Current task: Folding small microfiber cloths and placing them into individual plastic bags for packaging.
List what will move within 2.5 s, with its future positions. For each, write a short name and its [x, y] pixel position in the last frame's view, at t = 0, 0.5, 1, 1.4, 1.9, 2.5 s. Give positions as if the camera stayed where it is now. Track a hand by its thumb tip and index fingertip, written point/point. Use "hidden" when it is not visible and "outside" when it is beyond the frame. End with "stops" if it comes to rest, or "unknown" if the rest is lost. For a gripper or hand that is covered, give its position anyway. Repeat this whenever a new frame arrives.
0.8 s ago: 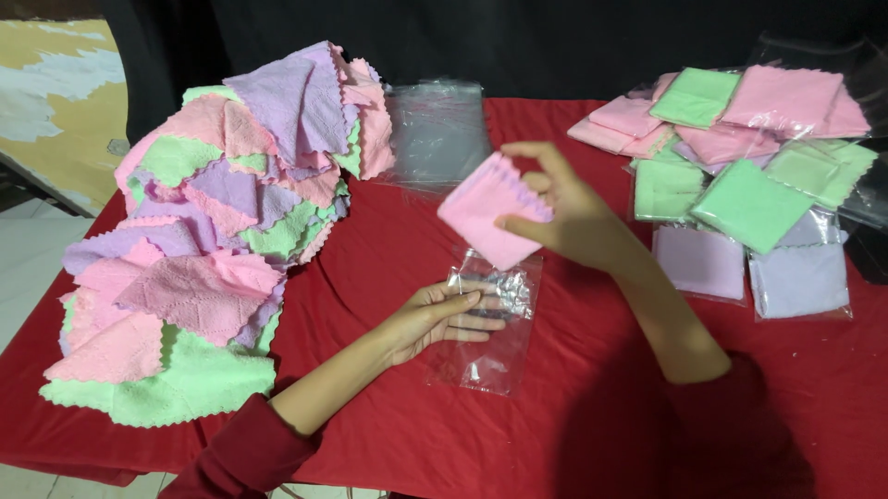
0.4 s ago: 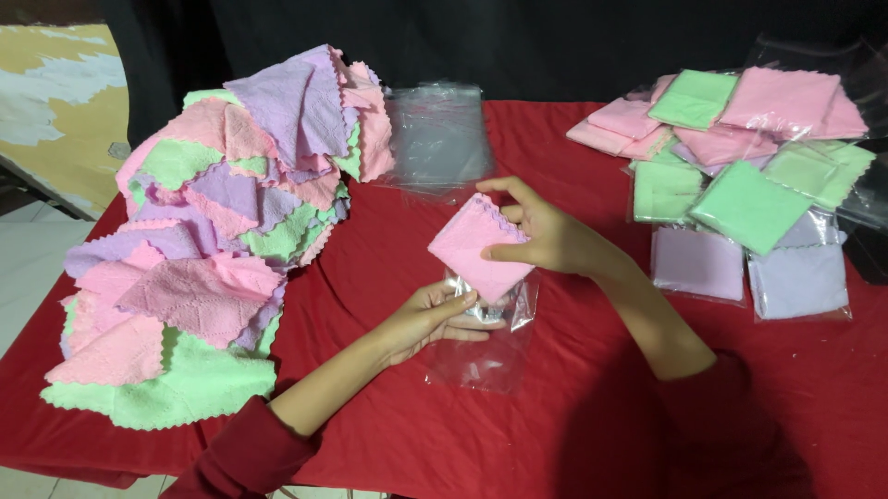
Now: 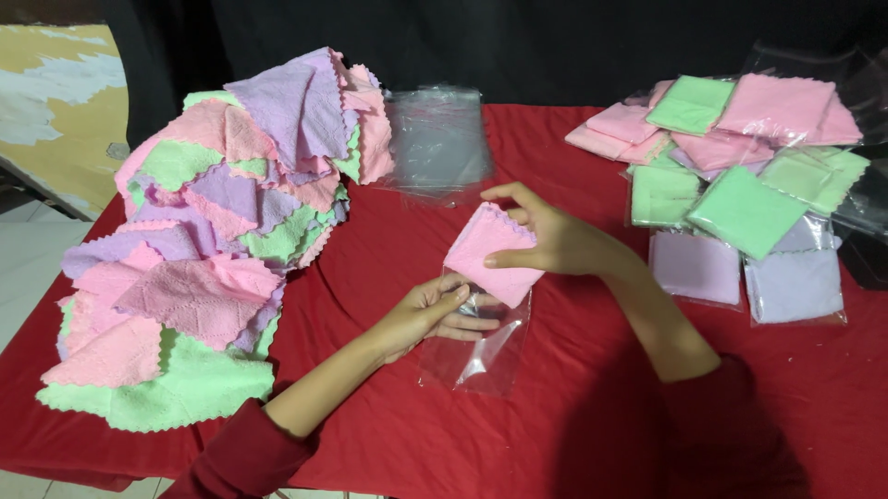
folded pink microfiber cloth: [493, 255] [510, 264] [516, 276] [509, 287] [504, 281] [492, 286]
clear plastic bag: [477, 337] [467, 342] [464, 349] [459, 349] [459, 351] [468, 352]
left hand: [469, 288]/[489, 282] [454, 270]/[486, 273] [460, 278]/[487, 276] [464, 287]/[484, 273] [474, 297]/[488, 279] [474, 304]/[487, 298]
right hand: [493, 270]/[484, 202] [502, 270]/[486, 218] [500, 274]/[493, 246] [486, 289]/[479, 269] [493, 272]/[478, 229] [486, 271]/[471, 240]

